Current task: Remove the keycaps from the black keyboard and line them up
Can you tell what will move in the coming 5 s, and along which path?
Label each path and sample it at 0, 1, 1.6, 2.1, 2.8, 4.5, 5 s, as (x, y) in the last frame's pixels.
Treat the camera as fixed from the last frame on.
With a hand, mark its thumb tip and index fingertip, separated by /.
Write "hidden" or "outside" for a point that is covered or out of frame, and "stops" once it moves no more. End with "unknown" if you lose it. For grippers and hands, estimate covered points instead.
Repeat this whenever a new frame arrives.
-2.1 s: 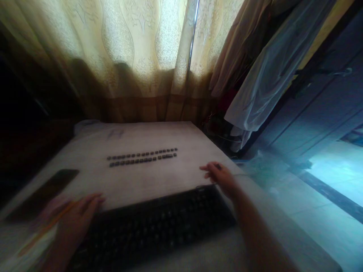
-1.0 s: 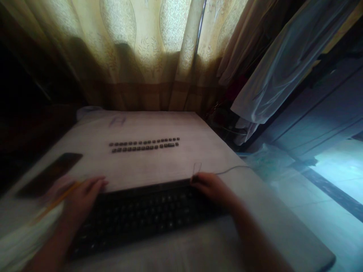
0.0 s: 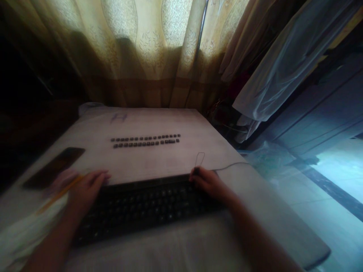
black keyboard: (152, 206) (157, 204) (163, 203) (163, 203) (163, 203) (163, 203) (160, 204)
wire keycap puller: (196, 170) (199, 166) (178, 178) (177, 184) (171, 210) (191, 143) (211, 154)
black keycap: hidden (185, 181) (160, 194) (157, 191) (153, 196) (181, 141) (181, 141)
left hand: (105, 176)/(106, 173) (140, 187)/(141, 182) (160, 199)/(162, 193) (157, 198)/(160, 193) (157, 199)/(157, 193) (144, 196)/(149, 184) (152, 201)/(152, 181)
right hand: (193, 178)/(191, 180) (190, 173)/(190, 174) (167, 187)/(166, 188) (165, 188)/(163, 187) (159, 200)/(152, 194) (186, 144)/(184, 141) (204, 145)/(201, 149)

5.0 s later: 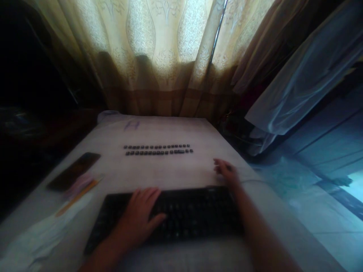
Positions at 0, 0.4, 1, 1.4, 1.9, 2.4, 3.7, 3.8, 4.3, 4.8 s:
black keyboard: (167, 217) (154, 220) (145, 223) (141, 223) (138, 223) (142, 222) stops
wire keycap puller: (222, 169) (214, 168) (205, 173) (196, 180) (191, 189) (195, 190) (187, 200) (185, 204) (192, 213) (181, 228)
left hand: (161, 215)/(161, 193) (147, 213)/(148, 193) (169, 253)/(171, 202) (160, 252)/(168, 199) (155, 250)/(164, 199) (157, 252)/(165, 199) (166, 217)/(169, 203) (169, 217)/(172, 209) (167, 213)/(168, 209) (170, 211)/(167, 210)
right hand: (216, 160)/(212, 162) (203, 163)/(201, 160) (196, 177)/(195, 178) (190, 189)/(189, 191) (187, 196)/(185, 199) (188, 195)/(186, 198) (179, 203)/(175, 207) (175, 208)/(171, 211) (178, 204)/(175, 204) (169, 216)/(161, 208)

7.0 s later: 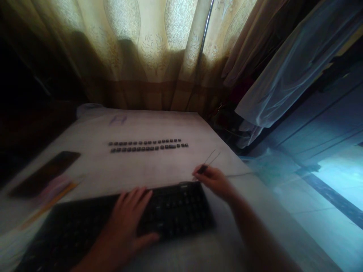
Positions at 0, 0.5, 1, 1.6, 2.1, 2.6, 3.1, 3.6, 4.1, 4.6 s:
wire keycap puller: (202, 168) (194, 175) (193, 179) (194, 182) (195, 184) (195, 184) (190, 189) (188, 192) (189, 186) (198, 181)
left hand: (152, 231)/(152, 194) (152, 243)/(154, 197) (154, 243)/(155, 197) stops
right hand: (195, 174)/(193, 175) (187, 184)/(186, 184) (186, 188)/(184, 187) (187, 190)/(185, 188) (189, 190)/(186, 190) (189, 190)/(185, 190) (186, 192)/(181, 194) (182, 196)/(178, 200) (185, 190)/(183, 192) (192, 184)/(189, 188)

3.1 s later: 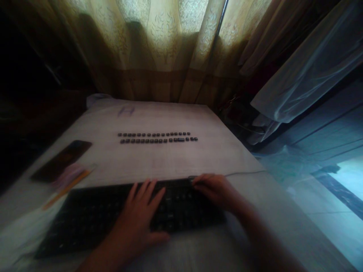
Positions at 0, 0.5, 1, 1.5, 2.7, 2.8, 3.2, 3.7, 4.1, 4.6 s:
black keyboard: (135, 214) (135, 214) (134, 215) (136, 214) (142, 208) stops
wire keycap puller: (201, 183) (199, 186) (200, 180) (211, 175) (176, 206) (176, 200) (174, 192) (175, 201) stops
black keycap: hidden hidden hidden (196, 186) (156, 207) (151, 202) (138, 217) (136, 233) (138, 234) (139, 235)
left hand: (163, 234)/(165, 190) (163, 235)/(165, 189) (163, 233)/(165, 189) (164, 233)/(165, 189) (158, 206)/(159, 200) (154, 204)/(154, 197) (142, 216)/(144, 199) (142, 223)/(148, 205) (141, 227)/(151, 211) (144, 226)/(151, 214)
right hand: (197, 186)/(191, 187) (192, 189)/(188, 193) (196, 184)/(193, 186) (204, 178)/(200, 182) (169, 205)/(162, 202) (173, 201)/(165, 195) (177, 193)/(169, 190) (146, 232)/(141, 216) (146, 231)/(144, 215) (151, 228)/(144, 217)

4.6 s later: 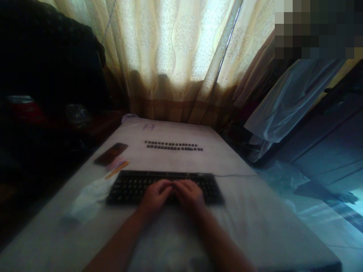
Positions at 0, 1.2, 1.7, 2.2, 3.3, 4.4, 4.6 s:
black keyboard: (166, 188) (166, 188) (166, 188) (166, 188) (177, 191) (176, 180) (176, 178)
black keycap: (172, 184) (205, 151) stops
left hand: (172, 187)/(175, 185) (153, 184)/(154, 180) unknown
right hand: (176, 188)/(172, 183) (206, 152)/(206, 151) (206, 150)/(205, 149) (208, 151)/(208, 147) (208, 165)/(206, 167) (205, 160)/(204, 162) (205, 160)/(203, 161)

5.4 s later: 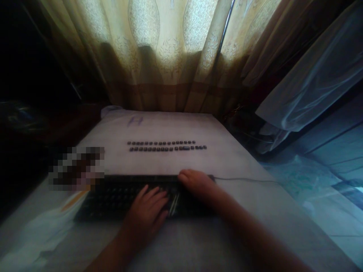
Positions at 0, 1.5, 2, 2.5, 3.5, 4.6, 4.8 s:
black keyboard: (147, 197) (161, 186) (157, 186) (157, 186) (158, 188) (157, 187) (157, 186)
wire keycap puller: (178, 190) (215, 171) (210, 174) (215, 165) (210, 178) (220, 168) (219, 167)
black keycap: hidden hidden hidden (202, 179) (200, 179) (215, 170) (214, 168)
left hand: (163, 210)/(168, 200) (183, 213)/(189, 200) (186, 211)/(191, 199) stops
right hand: (184, 180)/(181, 183) (206, 177)/(205, 180) (203, 179)/(202, 184) (207, 173)/(205, 178) (201, 183)/(198, 183) (218, 170)/(215, 169) (217, 171)/(214, 167)

